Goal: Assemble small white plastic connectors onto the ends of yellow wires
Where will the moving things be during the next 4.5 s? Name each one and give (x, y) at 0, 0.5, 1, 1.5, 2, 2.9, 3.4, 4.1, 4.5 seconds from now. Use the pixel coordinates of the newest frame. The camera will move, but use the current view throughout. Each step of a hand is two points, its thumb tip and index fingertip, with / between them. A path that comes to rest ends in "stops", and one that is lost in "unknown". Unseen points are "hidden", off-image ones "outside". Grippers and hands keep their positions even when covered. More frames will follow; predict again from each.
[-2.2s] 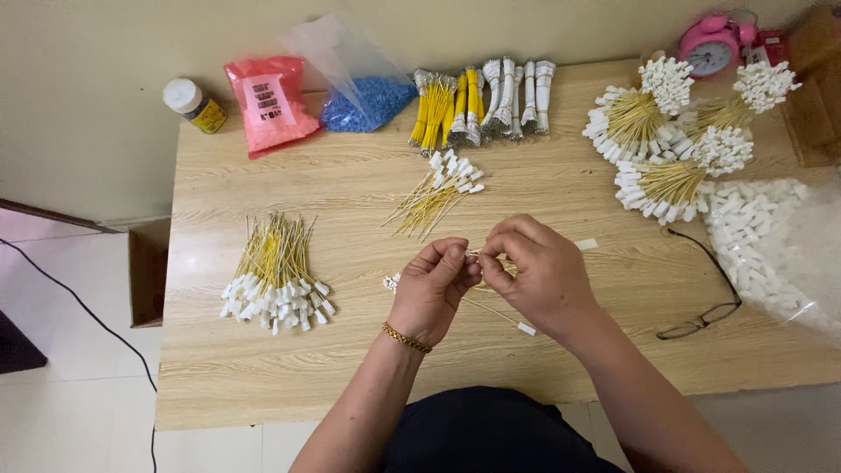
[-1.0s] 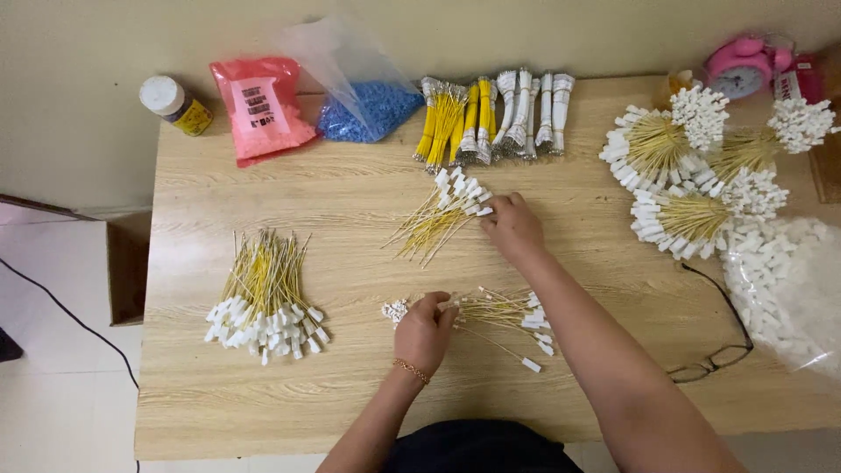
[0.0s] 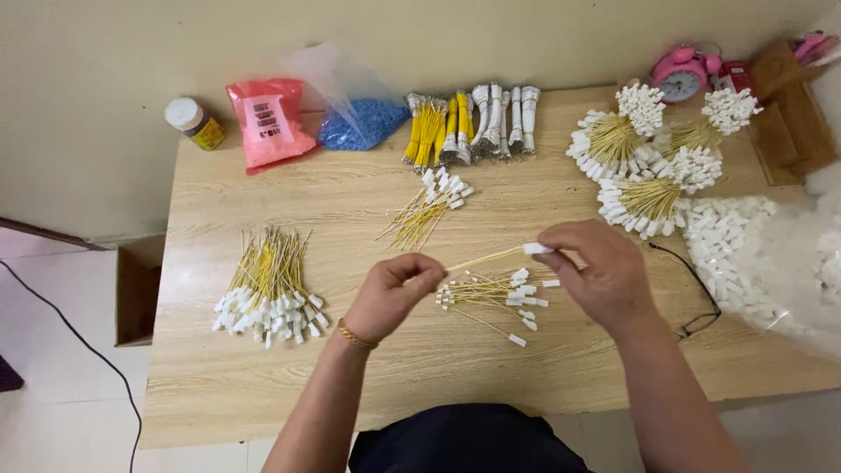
yellow wire with white plug: (497, 256) (485, 279) (508, 260) (508, 262) (509, 261) (512, 253) (507, 262) (511, 255) (513, 254)
left hand: (442, 276)/(446, 273) (444, 272)/(444, 269) (402, 283)/(393, 280) (423, 264)/(416, 264) (451, 255)/(455, 246) stops
right hand: (541, 255)/(543, 246) (455, 267)/(452, 270) (476, 244)/(475, 252) (470, 250)/(467, 251) (479, 258)/(481, 263) (481, 254)/(480, 260) (471, 257)/(475, 260) (473, 259)/(481, 264) (480, 254)/(484, 262)

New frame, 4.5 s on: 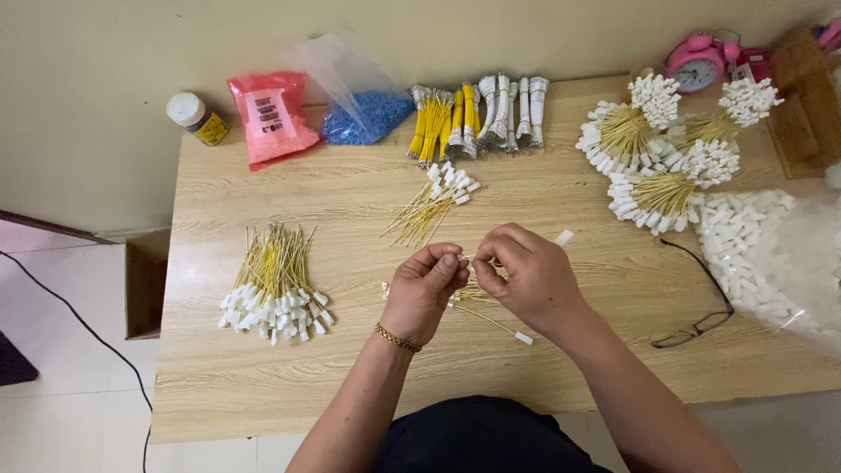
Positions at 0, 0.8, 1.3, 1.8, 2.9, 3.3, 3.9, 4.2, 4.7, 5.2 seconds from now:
yellow wire with white plug: hidden hidden (448, 205) (456, 201) (497, 277) (491, 270) (506, 268) (509, 263) (511, 258) (503, 257)
left hand: (454, 256)/(458, 249) (454, 262)/(457, 256) (443, 285)/(445, 277) (425, 244)/(423, 227) (431, 267)/(430, 269) (428, 280)/(424, 262) (405, 294)/(399, 292) (413, 259)/(415, 256) (448, 244)/(455, 231) (442, 241)/(451, 236)
right hand: (481, 254)/(485, 263) (462, 259)/(470, 261) (477, 202)/(480, 191) (486, 203)/(487, 195) (447, 270)/(448, 272) (449, 265)/(450, 265) (465, 266)/(467, 267) (471, 254)/(471, 251) (477, 259)/(481, 258) (470, 252)/(472, 250)

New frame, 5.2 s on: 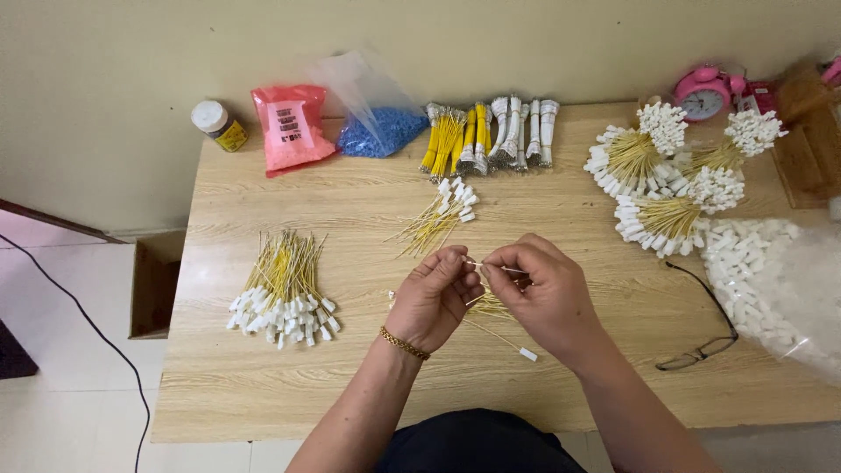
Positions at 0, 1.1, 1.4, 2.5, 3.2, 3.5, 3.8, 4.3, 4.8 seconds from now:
yellow wire with white plug: (516, 272) (522, 271) (521, 273) (525, 275) (537, 265) (533, 276) (524, 294) hidden hidden
small bunch of yellow wires with white plugs: (442, 215) (442, 215) (442, 215) (442, 215) (442, 215) (442, 215) (442, 215) (447, 211) (455, 227)
small white connector: (465, 259) (476, 269) (478, 268) (475, 267) (476, 270) (476, 283) (476, 294) hidden hidden
left hand: (456, 255)/(464, 250) (465, 267)/(472, 267) (467, 266)/(472, 270) (460, 261)/(470, 259) (464, 265)/(472, 263) (467, 270)/(475, 269) (443, 264)/(441, 258) (442, 241)/(439, 222) (446, 240)/(450, 233)
right hand: (486, 265)/(488, 264) (487, 266)/(490, 274) (481, 270)/(489, 273) (490, 270)/(497, 274) (498, 264)/(502, 275) (486, 267)/(490, 276) (488, 301)/(490, 299) (481, 228)/(482, 221) (493, 237)/(490, 228)

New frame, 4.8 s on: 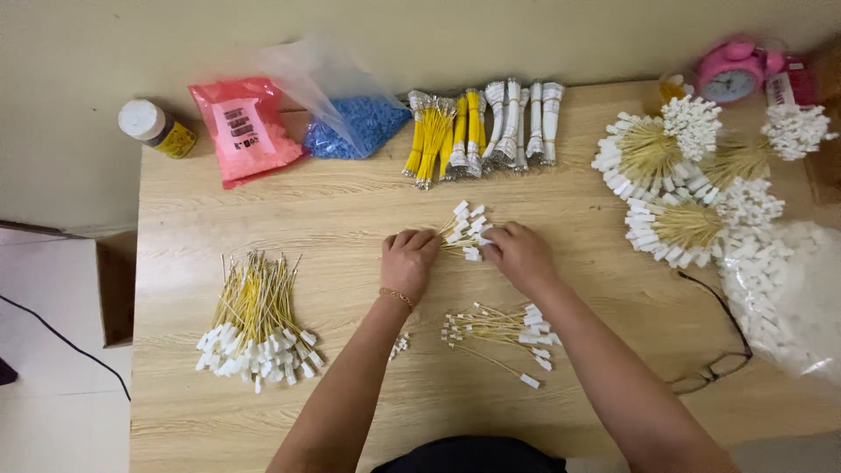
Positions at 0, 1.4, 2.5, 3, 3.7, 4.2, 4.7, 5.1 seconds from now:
yellow wire with white plug: (455, 243) (483, 414) (500, 371) (514, 381) (510, 430) (530, 414) (513, 401) (517, 400)
small bunch of yellow wires with white plugs: (445, 235) (439, 255) stops
left hand: (435, 249)/(441, 240) (440, 413)/(442, 416) (380, 311)/(380, 313) (392, 309)/(398, 296) (423, 363)/(448, 357) (429, 360)/(448, 357) (437, 347)/(449, 351) (432, 352)/(439, 342)
right hand: (489, 248)/(485, 237) (442, 419)/(445, 416) (462, 364)/(464, 355) (476, 374)/(478, 369) (469, 438)/(457, 470) (470, 420)/(458, 455) (452, 419)/(445, 416) (459, 412)/(459, 414)

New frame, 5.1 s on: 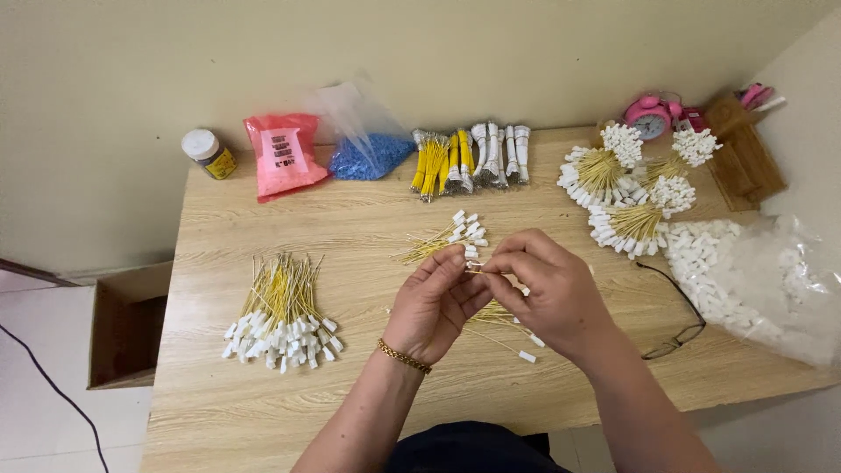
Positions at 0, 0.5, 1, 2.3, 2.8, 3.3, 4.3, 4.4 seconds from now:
yellow wire with white plug: hidden hidden hidden (468, 248) (488, 268) (492, 285) (505, 286) (507, 286)
left hand: (458, 261)/(462, 254) (462, 264)/(465, 252) (463, 267)/(461, 259) (437, 274)/(432, 253) (467, 270)/(470, 271) (448, 280)/(447, 278) (389, 316)/(389, 313) (389, 318)/(390, 313)
right hand: (485, 270)/(486, 269) (498, 262)/(501, 273) (482, 263)/(487, 271) (498, 260)/(492, 255) (525, 276)/(511, 254) (455, 277)/(452, 275) (465, 283)/(465, 280) (467, 284)/(468, 281)

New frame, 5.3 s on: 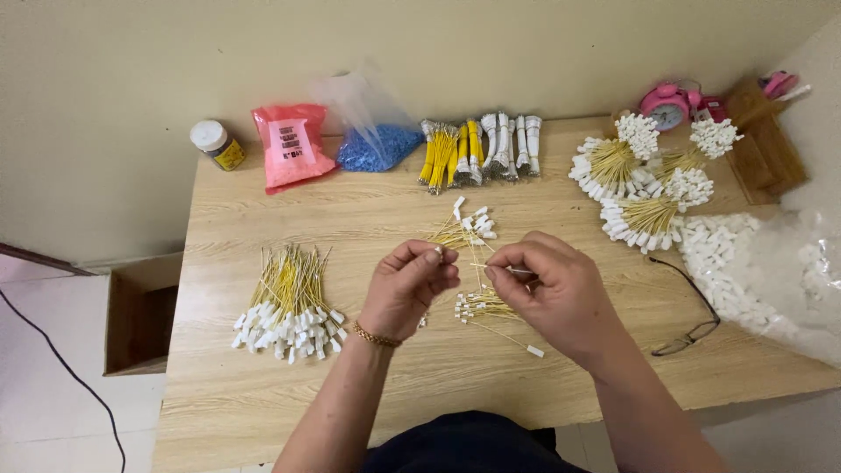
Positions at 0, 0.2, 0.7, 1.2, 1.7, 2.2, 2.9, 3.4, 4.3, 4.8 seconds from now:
small white connector: (438, 250) (451, 258) (463, 262) (466, 264) (468, 266) (470, 265) (470, 268) (471, 269) (461, 264) (463, 264)
left hand: (436, 256)/(440, 251) (451, 267)/(454, 254) (454, 263)/(468, 263) (456, 258)/(468, 266) (459, 258)/(472, 269) (460, 256)/(474, 269) (461, 258)/(473, 272) (465, 260)/(471, 274) (455, 253)/(467, 266) (454, 258)/(467, 270)
right hand: (489, 272)/(492, 269) (485, 270)/(491, 270) (488, 262)/(488, 268) (492, 256)/(490, 268) (496, 258)/(492, 269) (490, 263)/(492, 267) (496, 260)/(498, 270) (491, 260)/(491, 270) (481, 270)/(477, 269) (481, 261)/(481, 267)

